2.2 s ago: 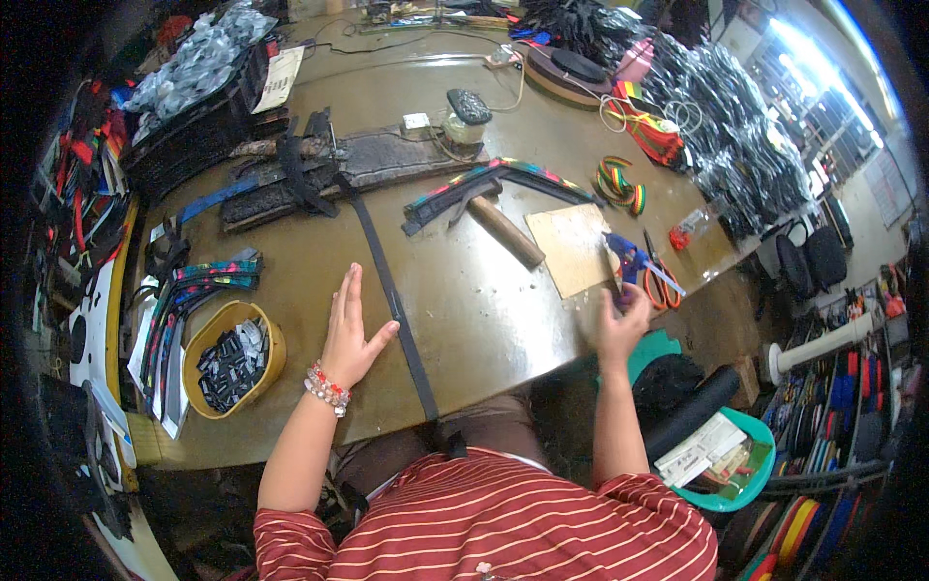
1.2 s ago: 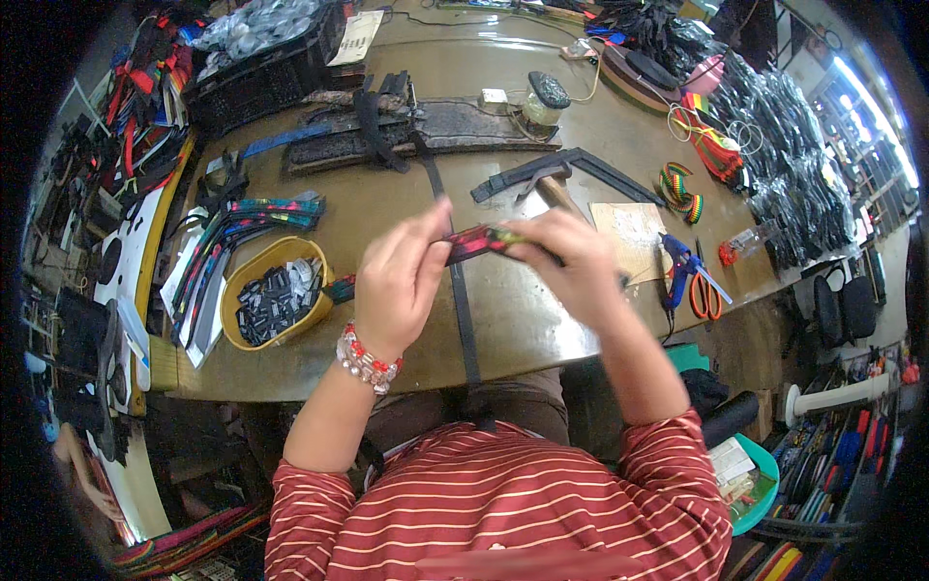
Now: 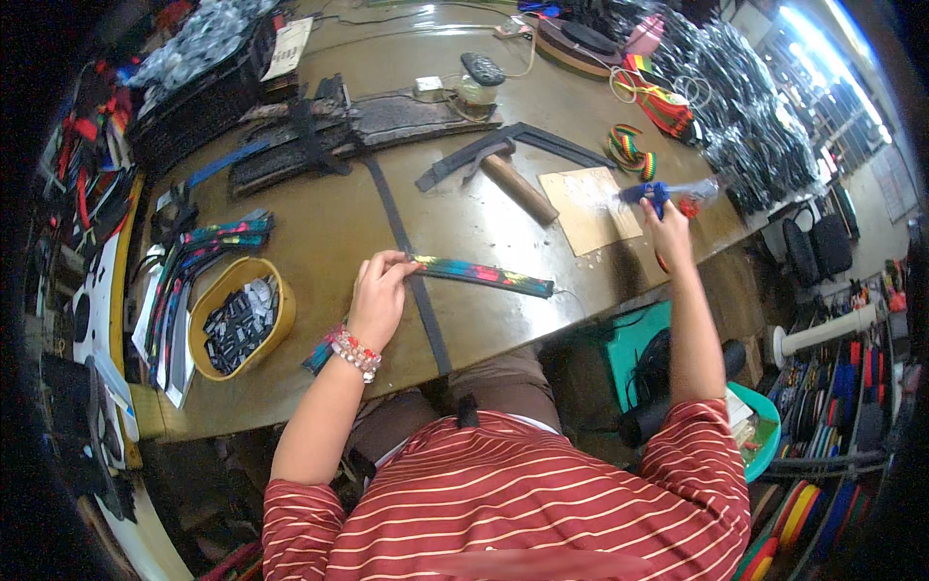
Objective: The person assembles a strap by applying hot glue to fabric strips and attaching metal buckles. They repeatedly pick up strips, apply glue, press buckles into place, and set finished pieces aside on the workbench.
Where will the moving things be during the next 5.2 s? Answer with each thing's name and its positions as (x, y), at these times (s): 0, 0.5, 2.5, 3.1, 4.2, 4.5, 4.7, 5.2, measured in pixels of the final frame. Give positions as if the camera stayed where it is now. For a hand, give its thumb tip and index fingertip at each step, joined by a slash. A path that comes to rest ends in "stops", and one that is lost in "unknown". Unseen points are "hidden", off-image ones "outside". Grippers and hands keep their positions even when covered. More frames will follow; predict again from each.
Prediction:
blue hot glue gun: (652, 196) (471, 247) (645, 229) stops
left hand: (399, 280)/(412, 261) (403, 273)/(396, 245) unknown
right hand: (640, 207)/(651, 208) (467, 274)/(491, 247) unknown

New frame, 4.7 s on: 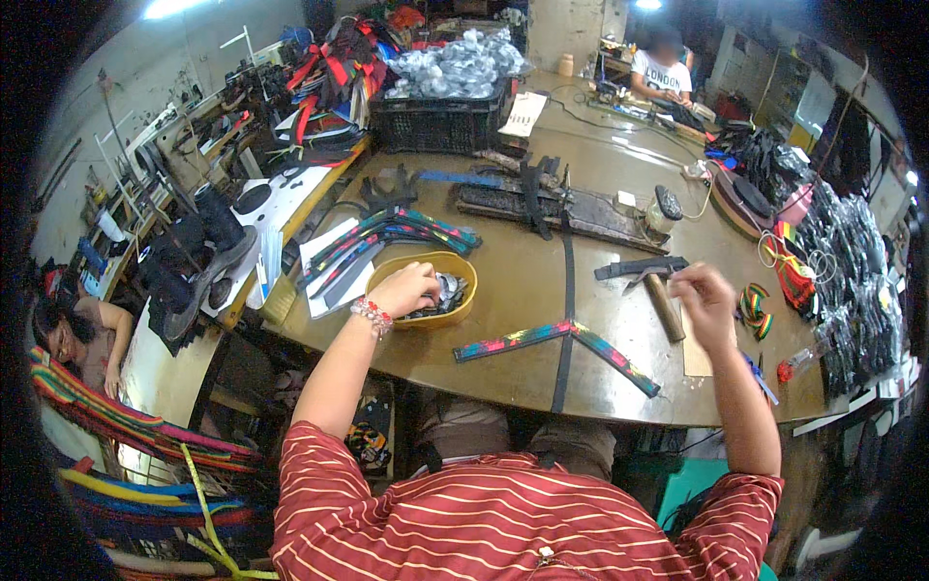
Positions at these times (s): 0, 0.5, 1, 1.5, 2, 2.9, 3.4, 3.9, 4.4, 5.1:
multicolored V-shaped strap with black backing: (569, 327) (568, 328) (570, 331) (566, 330) (566, 336) (561, 335) (575, 369) (577, 369) (575, 306) (569, 332)
long black webbing strip: (569, 312) (569, 312) (569, 312) (573, 315) (570, 320) (568, 306) (600, 346) (606, 342) (595, 285) (564, 345)
hammer with thick wooden handle: (662, 302) (662, 302) (662, 302) (662, 302) (662, 302) (662, 302) (656, 334) (607, 381) (671, 345) (671, 352)
small black label: hidden (539, 316) (560, 328) (562, 331) (565, 334) hidden hidden hidden hidden hidden
left hand: (429, 306)/(432, 298) (540, 313)/(534, 314) (559, 326)/(550, 314) (562, 400)/(565, 393) (543, 349)/(559, 339) (548, 347)/(569, 334) (562, 444)/(588, 398) (560, 432)/(585, 396) (541, 294)/(553, 306) (559, 326)/(567, 318)
right hand: (676, 287)/(676, 282) (606, 346)/(605, 348) (597, 353)/(598, 351) (577, 376)/(574, 359) (569, 318)/(577, 321) (572, 334)/(569, 323) (648, 355)/(661, 318) (606, 404)/(611, 371) (667, 368)/(673, 344) (582, 360)/(577, 350)

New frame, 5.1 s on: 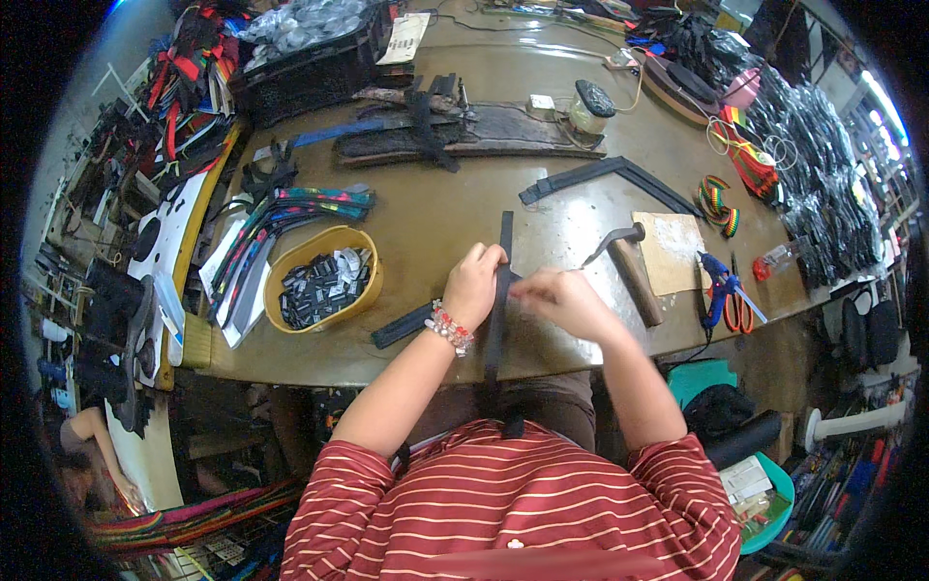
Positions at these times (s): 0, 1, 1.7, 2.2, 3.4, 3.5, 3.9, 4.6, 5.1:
blue hot glue gun: (718, 283) (718, 283) (718, 283) (718, 283) (710, 237) (651, 239) (558, 278) (719, 273) (712, 281)
small white printed label: hidden hidden (471, 291) (506, 323) (489, 271) (487, 268) (487, 265) (478, 270) (532, 333)
left hand: (493, 269)/(500, 257) (358, 245)/(333, 250) (451, 305)/(445, 265) (496, 331)/(489, 300) (476, 270)/(478, 268) (472, 268)/(476, 267) (472, 269)/(474, 267) (467, 272)/(468, 270) (527, 335)/(528, 332)
right hand: (528, 305)/(520, 294) (534, 287)/(530, 269) (531, 332)/(529, 316) (516, 327)/(511, 311) (704, 258)/(717, 251) (643, 251)/(658, 243) (551, 298)/(572, 284) (705, 268)/(713, 271) (531, 338)/(538, 340)

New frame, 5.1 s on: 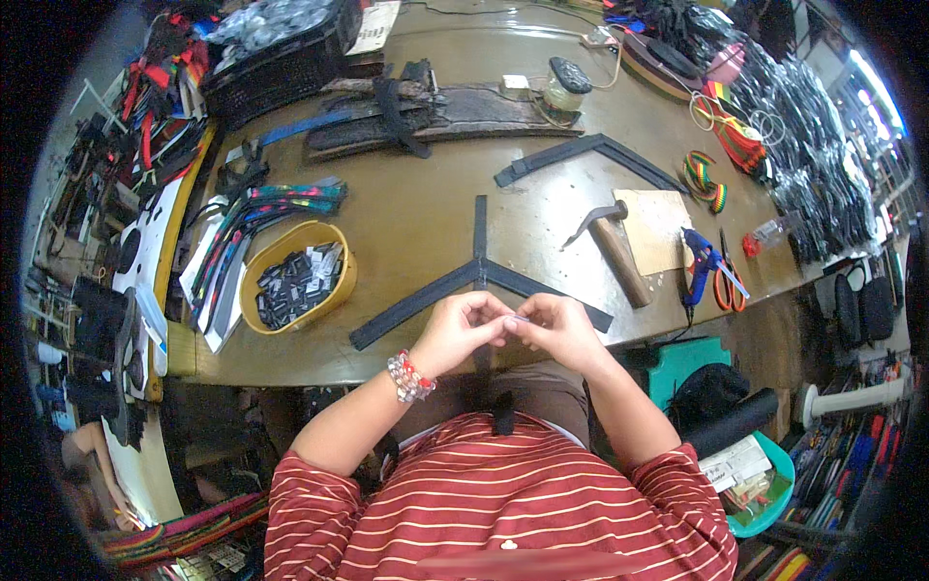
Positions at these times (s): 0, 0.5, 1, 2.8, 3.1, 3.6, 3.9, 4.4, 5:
multicolored V-shaped strap with black backing: (480, 269) (480, 269) (482, 272) (489, 301) (497, 292) (311, 116) (254, 187) stops
long black webbing strip: (480, 283) (480, 283) (480, 283) (496, 241) (494, 233) (425, 137) hidden hidden hidden
hammer with thick wooden handle: (617, 256) (617, 256) (617, 256) (517, 313) (541, 276) (607, 222) (605, 220) (599, 216) (604, 224)
small white printed label: (512, 320) (489, 267) (487, 267) hidden (506, 295) hidden hidden hidden hidden
long black webbing strip: hidden hidden hidden hidden hidden hidden hidden (391, 128) (458, 224)
left hand: (507, 322)/(509, 319) (464, 283)/(473, 272) (473, 292)/(478, 274) (520, 371)/(515, 317) (527, 366)/(518, 318) (295, 137)/(306, 148) (233, 182)/(242, 176) (417, 145)/(404, 162) (480, 282)/(495, 281)
right hand: (512, 325)/(520, 327) (489, 265)/(501, 271) (510, 296)/(497, 277) (528, 344)/(528, 296) (546, 290)/(547, 250) (613, 242)/(619, 215) (610, 241)/(616, 215) (601, 241)/(608, 218) (512, 324)/(493, 304)

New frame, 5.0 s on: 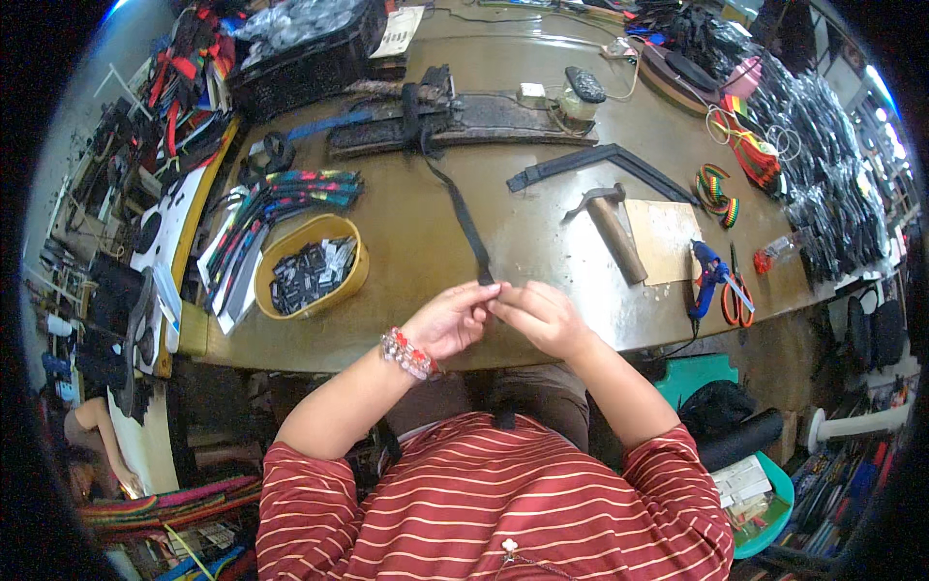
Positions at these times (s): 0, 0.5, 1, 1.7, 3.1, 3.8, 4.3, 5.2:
blue hot glue gun: (708, 272) (708, 272) (708, 272) (659, 211) (710, 278) (710, 278) (710, 278) (728, 251)
long black webbing strip: (467, 225) (473, 249) (487, 245) stops
black V-shaped strap: (613, 150) (613, 150) (613, 150) (613, 150) (613, 150) (512, 231) (494, 259) (496, 259)
left hand: (487, 283)/(502, 283) (472, 146)/(464, 134) (502, 294)/(492, 240) (505, 294)/(492, 240) (505, 302)/(486, 229) (476, 250)/(461, 213) (468, 263)/(459, 266) (475, 272)/(490, 253)
right hand: (516, 325)/(498, 305) (510, 389)/(501, 375) (503, 377)/(504, 363) (649, 240)/(665, 229) (656, 188)/(658, 174) (561, 243)/(550, 212) (512, 268)/(507, 255) (712, 256)/(729, 261)

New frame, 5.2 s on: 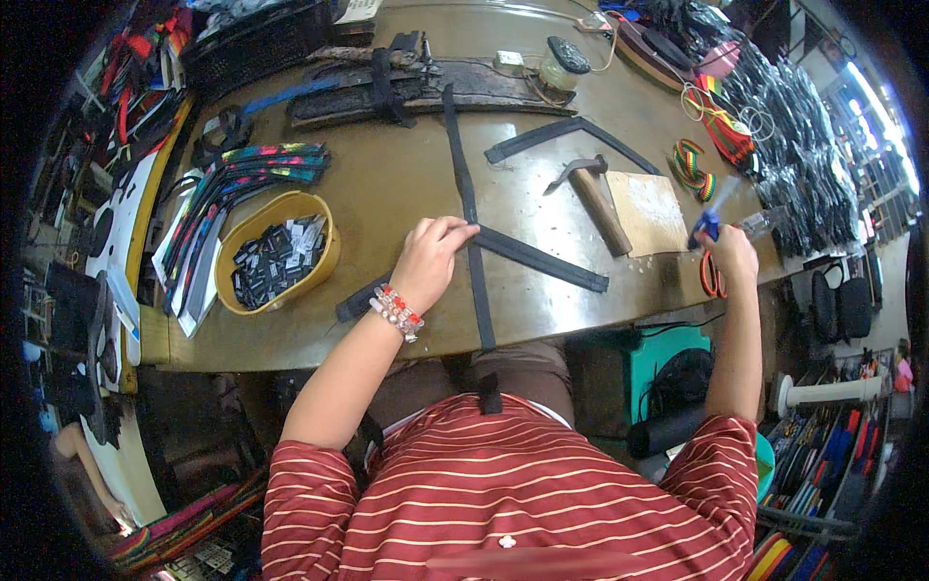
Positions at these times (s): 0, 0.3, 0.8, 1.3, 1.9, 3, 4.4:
blue hot glue gun: (708, 225) (530, 237) (521, 210) (568, 184) (691, 255) stops
left hand: (453, 247)/(469, 226) (458, 241)/(462, 212) (461, 242)/(463, 211) (463, 238)/(463, 211) (283, 232)/(278, 233) (286, 249)/(273, 248) (484, 339)/(487, 295)
right hand: (691, 229)/(707, 235) (538, 256)/(553, 234) (515, 233)/(542, 215) (593, 211)/(595, 199) (674, 278)/(695, 274) (625, 270)/(625, 263) (488, 220)/(492, 218)

